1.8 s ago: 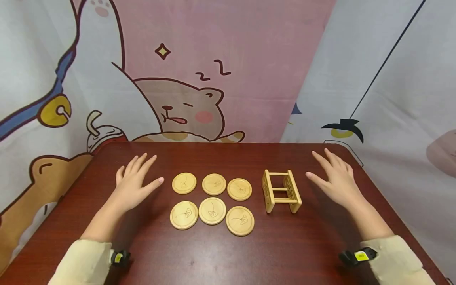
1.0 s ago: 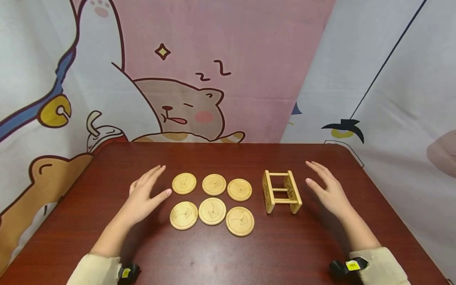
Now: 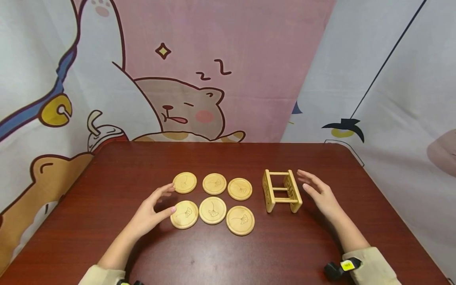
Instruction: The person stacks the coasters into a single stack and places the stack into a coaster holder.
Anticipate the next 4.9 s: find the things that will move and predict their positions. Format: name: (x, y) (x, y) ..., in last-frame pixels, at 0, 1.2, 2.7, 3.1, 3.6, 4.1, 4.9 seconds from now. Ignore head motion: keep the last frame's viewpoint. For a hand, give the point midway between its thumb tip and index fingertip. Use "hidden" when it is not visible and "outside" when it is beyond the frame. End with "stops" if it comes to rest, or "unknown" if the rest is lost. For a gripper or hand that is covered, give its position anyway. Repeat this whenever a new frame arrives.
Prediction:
round wooden coaster: (185, 215) (185, 215) (184, 214) (184, 212) (185, 210) (193, 210) (207, 209)
left hand: (179, 198) (188, 214) (190, 216) (190, 214) (192, 212) (199, 212) (213, 210)
right hand: (307, 178) (300, 184) stops

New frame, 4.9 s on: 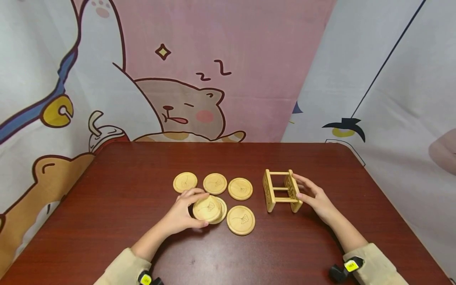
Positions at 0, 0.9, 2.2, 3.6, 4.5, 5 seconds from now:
round wooden coaster: (207, 209) (222, 210) (240, 216) stops
left hand: (213, 210) (229, 212) (246, 218) (247, 222) (239, 216) (224, 212)

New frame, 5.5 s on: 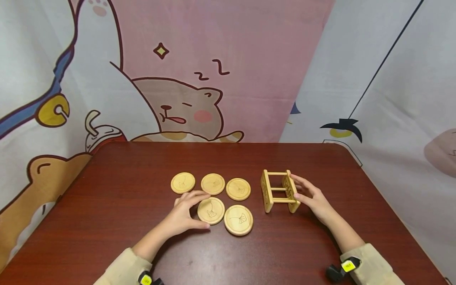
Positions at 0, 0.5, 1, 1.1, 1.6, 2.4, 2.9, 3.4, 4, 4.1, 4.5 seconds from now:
round wooden coaster: (211, 211) (211, 211) (211, 211) (211, 211) (208, 212) (207, 210) (209, 208) (212, 207) (220, 209) (224, 209) (231, 213)
left hand: (215, 212) (213, 212) (214, 213) (214, 213) (214, 213) (212, 211) (212, 209) (217, 209) (225, 210) (227, 211) (234, 214)

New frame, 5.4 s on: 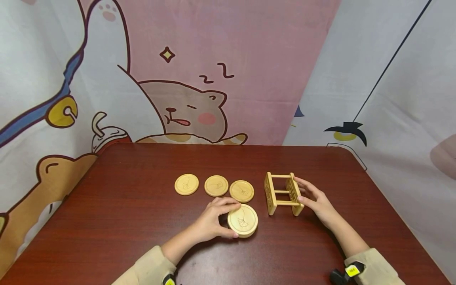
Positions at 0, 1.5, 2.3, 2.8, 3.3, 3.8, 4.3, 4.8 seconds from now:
left hand: (245, 221) (244, 221) (244, 197) (245, 187) (248, 186) (248, 191) stops

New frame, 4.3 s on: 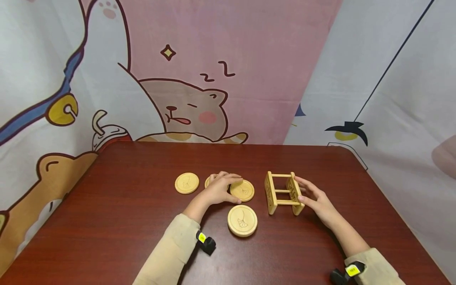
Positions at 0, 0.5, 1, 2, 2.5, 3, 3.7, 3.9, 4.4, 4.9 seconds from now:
round wooden coaster: (242, 190) (242, 190) (242, 190) (240, 185) (240, 190) (241, 194) (240, 204) (240, 208) (241, 215) (243, 218)
left hand: (248, 191) (248, 192) (247, 192) (246, 186) (246, 191) (246, 196) (245, 208) (245, 211) (247, 218) (248, 222)

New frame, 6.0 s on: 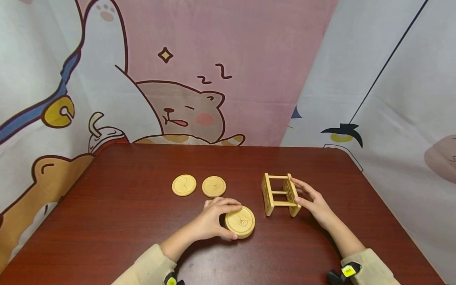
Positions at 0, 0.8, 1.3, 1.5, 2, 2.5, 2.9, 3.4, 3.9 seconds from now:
left hand: (245, 223) (235, 205) (219, 191) (214, 188) (201, 183) (193, 182) (192, 184) stops

